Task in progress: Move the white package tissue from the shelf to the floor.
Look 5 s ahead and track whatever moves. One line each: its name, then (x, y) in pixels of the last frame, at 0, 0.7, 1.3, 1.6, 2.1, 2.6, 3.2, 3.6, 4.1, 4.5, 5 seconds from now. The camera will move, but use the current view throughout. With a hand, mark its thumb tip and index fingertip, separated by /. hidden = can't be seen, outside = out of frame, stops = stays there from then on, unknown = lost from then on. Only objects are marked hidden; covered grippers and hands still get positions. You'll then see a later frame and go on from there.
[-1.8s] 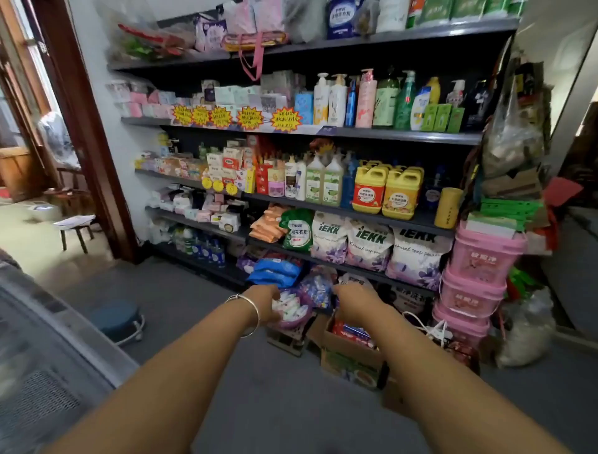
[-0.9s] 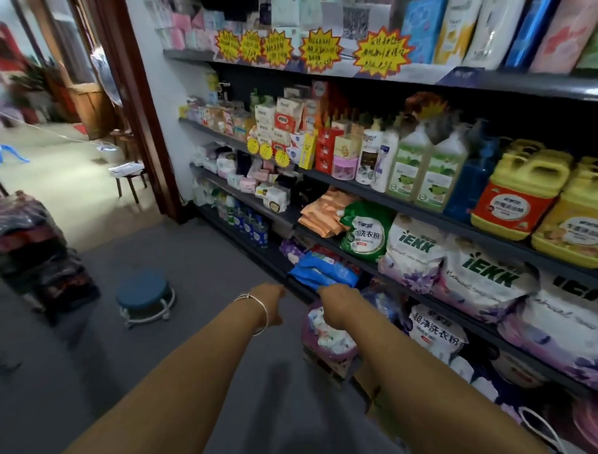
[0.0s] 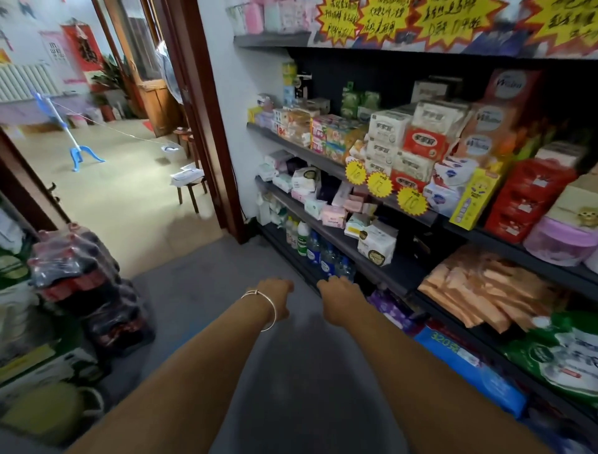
white tissue pack with gold emblem: (306, 180) (306, 180) (306, 180) (306, 180) (306, 180) (306, 180) (306, 180) (306, 180) (304, 181) (301, 181) (297, 195)
left hand: (286, 312)/(289, 285) (251, 220)/(257, 209) (280, 198)/(284, 191) (286, 193)/(291, 189) (284, 219)/(292, 217) (295, 257)/(303, 254) (294, 220)/(301, 214) (293, 192)/(297, 186) (300, 173)/(297, 166) (298, 170)/(299, 166) (302, 181)/(306, 182)
right hand: (330, 302)/(324, 287) (275, 215)/(277, 213) (296, 198)/(300, 192) (299, 196)/(305, 193) (294, 223)/(300, 221) (304, 261)/(309, 260) (296, 223)/(301, 221) (296, 194)/(301, 188) (305, 176)/(313, 177) (294, 171)/(307, 176) (297, 188)/(300, 188)

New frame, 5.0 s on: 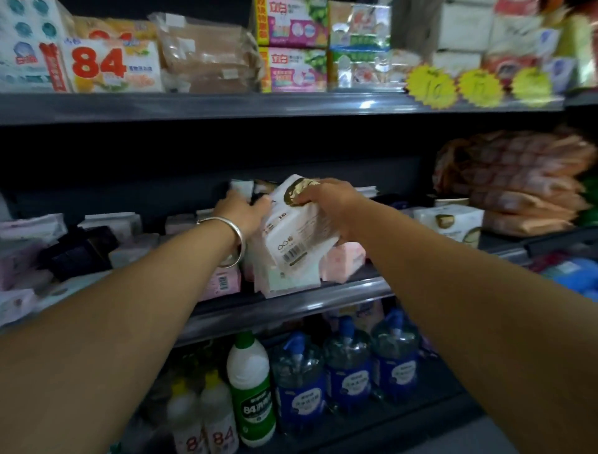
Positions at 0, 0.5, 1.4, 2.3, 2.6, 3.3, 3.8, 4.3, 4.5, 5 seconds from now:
white tissue pack with gold emblem: (297, 227) (492, 250) (528, 276) (580, 432) outside outside outside hidden hidden hidden
white tissue pack with gold emblem: (450, 226) (452, 227) (455, 229) (470, 369) (466, 409) outside outside outside hidden hidden
left hand: (270, 193)/(248, 211) (444, 219)/(410, 206) (459, 236)/(427, 203) (482, 376)/(432, 335) (470, 417)/(429, 375) outside/(425, 436) (442, 431)/(432, 404) (444, 308)/(433, 290) (430, 265)/(419, 246) (398, 218)/(391, 202)
right hand: (293, 201)/(301, 198) (482, 224)/(484, 222) (514, 254)/(517, 259) (559, 392)/(561, 402) (528, 441)/(534, 452) outside (478, 441)/(478, 436) (466, 298)/(464, 293) (450, 265)/(449, 255) (421, 222)/(419, 209)

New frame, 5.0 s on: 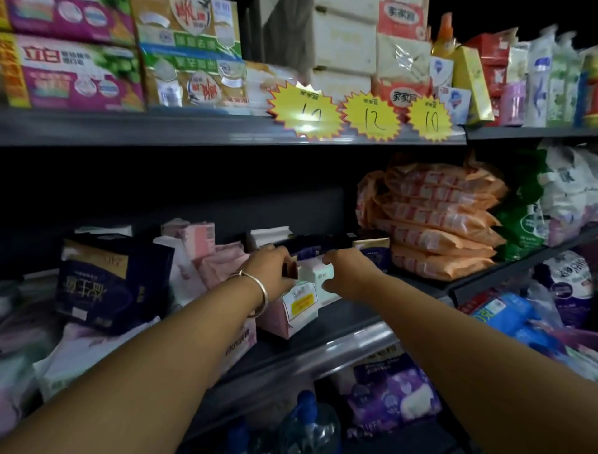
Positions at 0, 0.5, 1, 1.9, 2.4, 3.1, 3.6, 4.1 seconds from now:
white tissue pack with gold emblem: (270, 237) (270, 237) (270, 237) (253, 239) (239, 212) (80, 193) outside outside
left hand: (296, 277)/(290, 253) (253, 247)/(249, 234) (247, 238)/(244, 222) (235, 234)/(236, 219) (182, 228)/(185, 203) outside outside outside
right hand: (325, 280)/(325, 260) (276, 249)/(282, 236) (266, 231)/(262, 216) (250, 241)/(242, 225) (233, 241)/(228, 195) (70, 208)/(27, 134) outside outside

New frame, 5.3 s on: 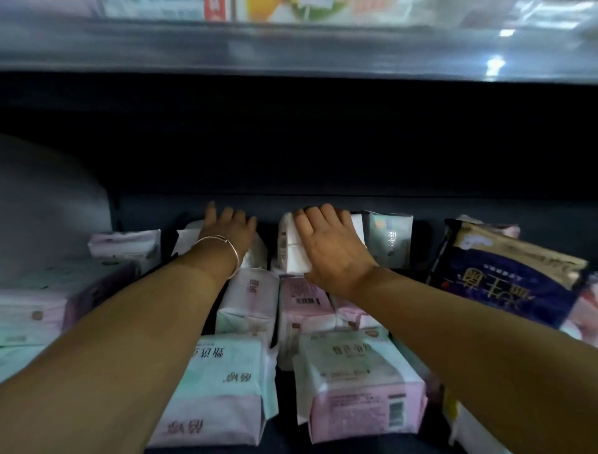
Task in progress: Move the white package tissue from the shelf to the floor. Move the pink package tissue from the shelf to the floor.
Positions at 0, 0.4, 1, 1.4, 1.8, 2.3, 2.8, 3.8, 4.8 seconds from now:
white tissue pack with gold emblem: (316, 243) (342, 226) outside hidden hidden outside outside hidden hidden
white tissue pack with gold emblem: (220, 243) (225, 216) (406, 344) outside outside outside outside outside outside
left hand: (231, 254)/(248, 214) (233, 227)/(241, 178) (469, 448)/(418, 298) unknown
right hand: (310, 274)/(301, 214) (357, 274)/(334, 196) outside unknown

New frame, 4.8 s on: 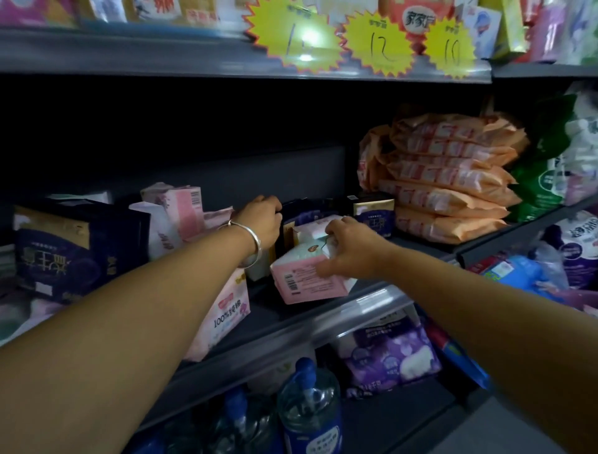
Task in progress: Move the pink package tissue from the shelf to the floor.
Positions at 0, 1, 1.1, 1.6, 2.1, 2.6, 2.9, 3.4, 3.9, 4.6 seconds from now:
pink and mint tissue pack: (313, 271) (417, 240) (415, 240) (396, 252) outside outside outside outside outside outside
mint and pale pink tissue pack: (313, 230) (349, 259) (350, 248) (312, 252) outside outside outside outside outside hidden
left hand: (280, 214)/(279, 203) (374, 232)/(355, 219) (368, 240)/(343, 211) (322, 251)/(301, 234) outside outside outside outside outside outside
right hand: (318, 271)/(328, 230) (403, 239)/(429, 206) (402, 239)/(428, 208) (382, 237)/(409, 209) outside/(316, 408) outside outside outside outside outside

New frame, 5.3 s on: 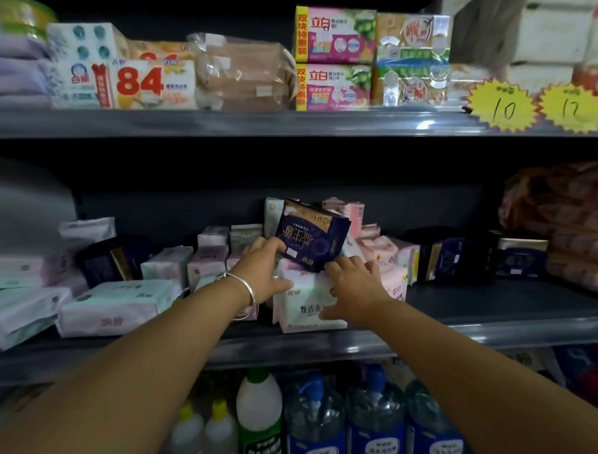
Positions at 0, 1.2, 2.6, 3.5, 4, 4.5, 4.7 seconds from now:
navy and gold tissue pack: (312, 235) (311, 234) (195, 240) (204, 222) (341, 248) outside outside
navy and gold tissue pack: (114, 260) (114, 260) (125, 252) (120, 219) (246, 221) (523, 328) (582, 419)
left hand: (294, 279)/(287, 244) (292, 250)/(289, 223) (139, 253)/(98, 244) (145, 230)/(101, 200) (267, 239)/(207, 189) (553, 358)/(466, 303) outside/(521, 376)
right hand: (317, 309)/(322, 264) (305, 244)/(332, 229) (175, 242)/(216, 219) (193, 227)/(232, 190) (328, 250)/(389, 202) outside outside

